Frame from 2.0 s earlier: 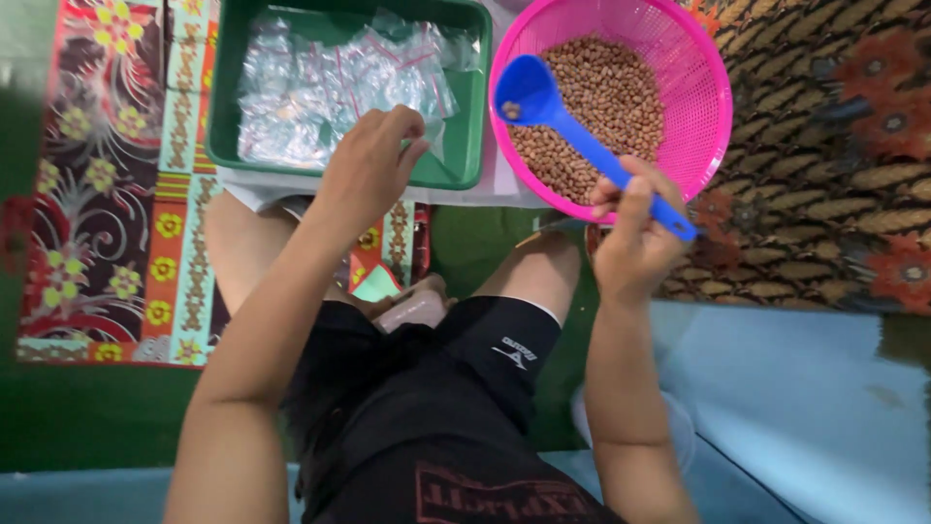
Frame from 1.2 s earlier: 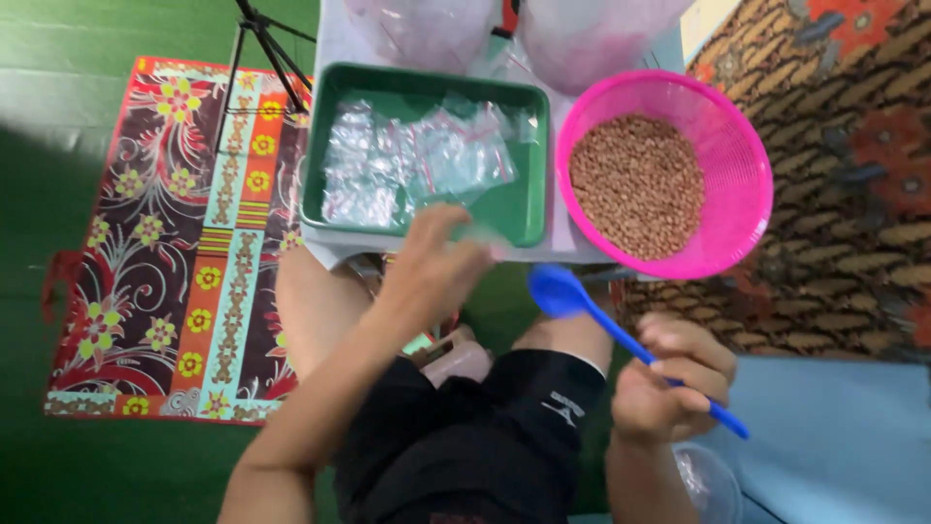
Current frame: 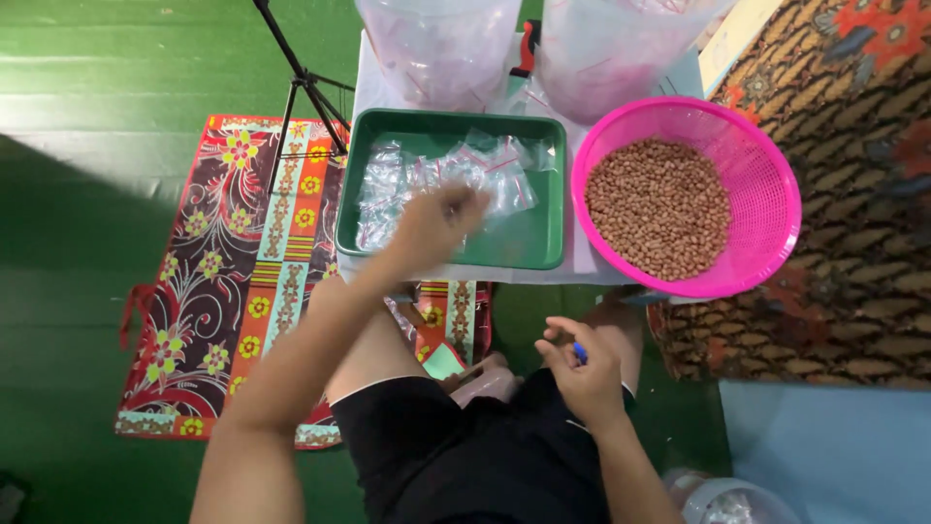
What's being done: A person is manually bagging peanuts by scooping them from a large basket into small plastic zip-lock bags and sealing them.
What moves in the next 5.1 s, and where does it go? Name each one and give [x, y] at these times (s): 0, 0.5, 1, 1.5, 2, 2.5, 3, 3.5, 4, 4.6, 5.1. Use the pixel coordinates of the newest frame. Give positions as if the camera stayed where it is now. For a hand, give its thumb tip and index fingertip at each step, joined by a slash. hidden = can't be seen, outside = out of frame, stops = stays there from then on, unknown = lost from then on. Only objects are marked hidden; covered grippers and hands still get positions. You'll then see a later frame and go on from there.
blue plastic ladle: [580, 354] [597, 379] [567, 387] [558, 379] [545, 389] [546, 377] [570, 394] [593, 396] [691, 241] [683, 236] [692, 240]
small clear zip-lock bag: hidden hidden [467, 208] [514, 350] [487, 359] [490, 346] [494, 361] [487, 356] [484, 360] stops
left hand: [478, 204]/[473, 219] [472, 195]/[469, 178] [467, 211]/[464, 210] [493, 355]/[506, 349] [470, 374]/[467, 367] [499, 381]/[493, 376] [488, 367]/[493, 371] [479, 368]/[476, 366] [474, 363]/[472, 355] [468, 370]/[468, 363] [467, 372]/[469, 365]
right hand: [539, 342]/[550, 324] [568, 374]/[575, 363] [539, 390]/[541, 377] [508, 394]/[547, 327] [504, 364]/[518, 340] [494, 378]/[503, 372] [510, 371]/[516, 378] [690, 336]/[632, 355] [702, 267]/[708, 250] [711, 265]/[706, 250] [728, 276]/[724, 260]

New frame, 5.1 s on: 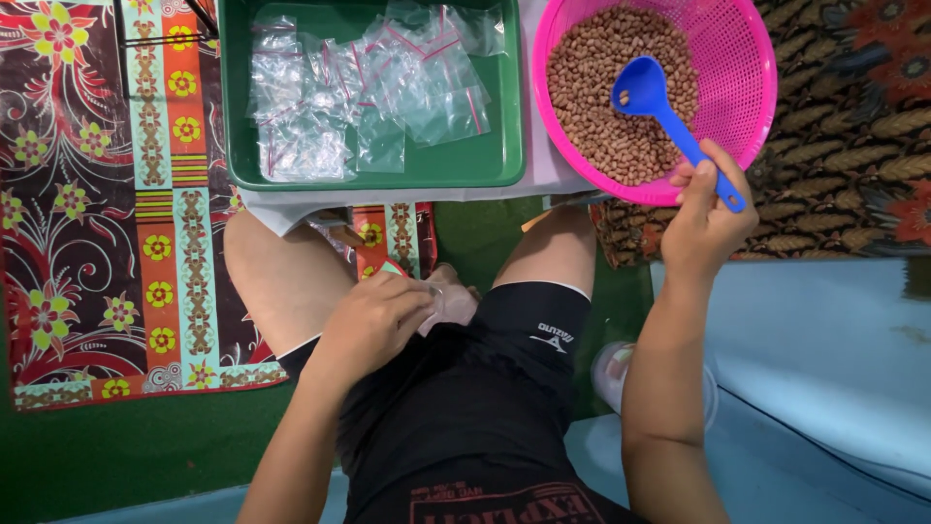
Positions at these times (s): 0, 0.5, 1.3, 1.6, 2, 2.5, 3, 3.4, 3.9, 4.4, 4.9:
blue plastic ladle: [671, 124] [670, 123] [664, 119] [593, 135] [475, 159] [582, 266] [521, 285] [512, 291] [557, 258] [596, 318] [588, 307]
small clear zip-lock bag: [448, 303] [437, 232] [418, 201] [421, 143] [431, 132] [432, 182] [463, 276] [464, 280] outside hidden hidden
left hand: [432, 311]/[433, 303] [410, 254]/[414, 240] [391, 218]/[396, 209] [404, 153]/[400, 136] [422, 149]/[397, 135] [430, 185]/[428, 189] [458, 283]/[457, 259] [460, 284]/[455, 283] outside [385, 128]/[379, 89] [388, 126]/[386, 126]
right hand: [711, 164]/[705, 144] [695, 159]/[699, 134] [720, 159]/[709, 138] [665, 181]/[650, 158] [506, 229]/[497, 209] [644, 361]/[607, 312] [478, 277]/[475, 275] [477, 279]/[469, 279] [515, 263]/[519, 254] [525, 290]/[531, 276] [523, 281]/[526, 278]

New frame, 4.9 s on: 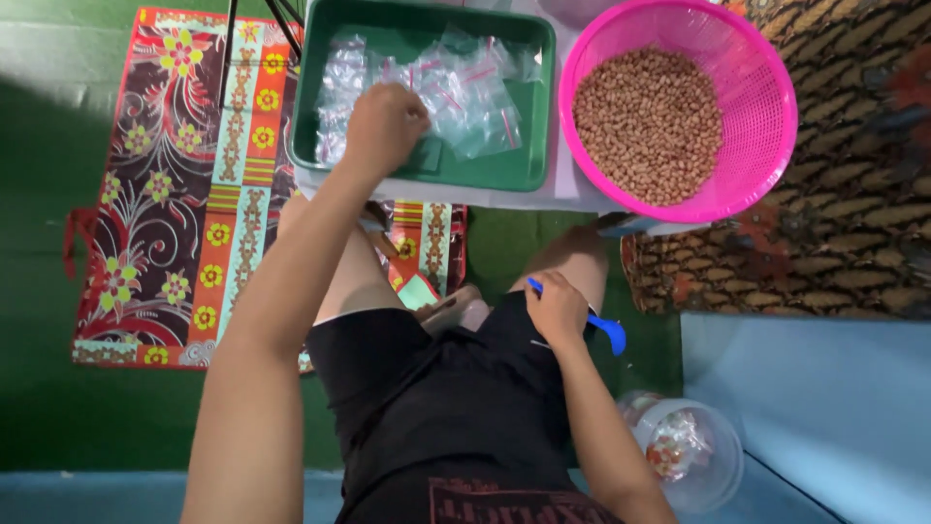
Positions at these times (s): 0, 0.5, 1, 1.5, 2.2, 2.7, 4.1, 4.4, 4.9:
blue plastic ladle: [592, 320] [587, 330] [562, 357] [587, 372] [565, 370] [552, 310] [515, 261] [536, 275] [601, 229]
small clear zip-lock bag: [422, 114] [418, 168] [544, 305] [546, 314] [515, 338] [483, 295] [466, 258] [465, 240] [455, 186]
left hand: [422, 121]/[420, 121] [413, 178]/[403, 143] [521, 314]/[532, 264] [502, 312]/[504, 290] [483, 226]/[466, 228] [422, 235]/[402, 245] [464, 265]/[459, 267] [458, 253]/[465, 253] [440, 196]/[452, 192]
right hand: [531, 287]/[534, 285] [530, 292]/[537, 287] [559, 308]/[566, 302] [566, 331]/[571, 321] [543, 348]/[544, 336] [507, 302]/[506, 290] [477, 259]/[478, 254] [478, 258]/[482, 258] [692, 186]/[646, 187]

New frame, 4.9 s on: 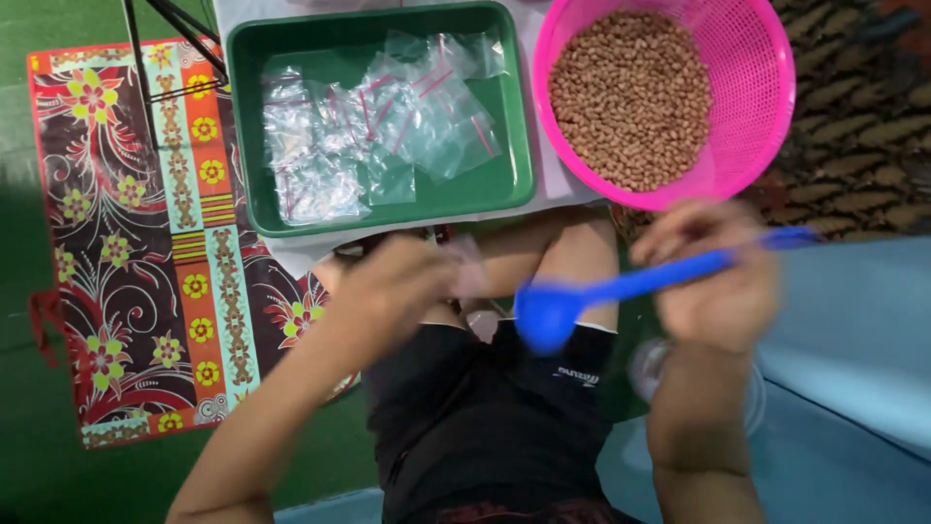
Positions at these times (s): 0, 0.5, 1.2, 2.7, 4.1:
blue plastic ladle: [633, 285] [665, 134] [685, 132] [540, 203] [542, 275]
small clear zip-lock bag: [463, 268] [429, 198] [425, 198] [429, 161] [455, 243]
left hand: [449, 284]/[460, 274] [412, 213]/[413, 199] [415, 211]/[412, 195] [426, 178]/[410, 164] [432, 222]/[439, 217]
right hand: [734, 236]/[675, 228] [696, 154]/[686, 144] [732, 157]/[716, 145] [603, 311]/[592, 283] [490, 287]/[497, 255]

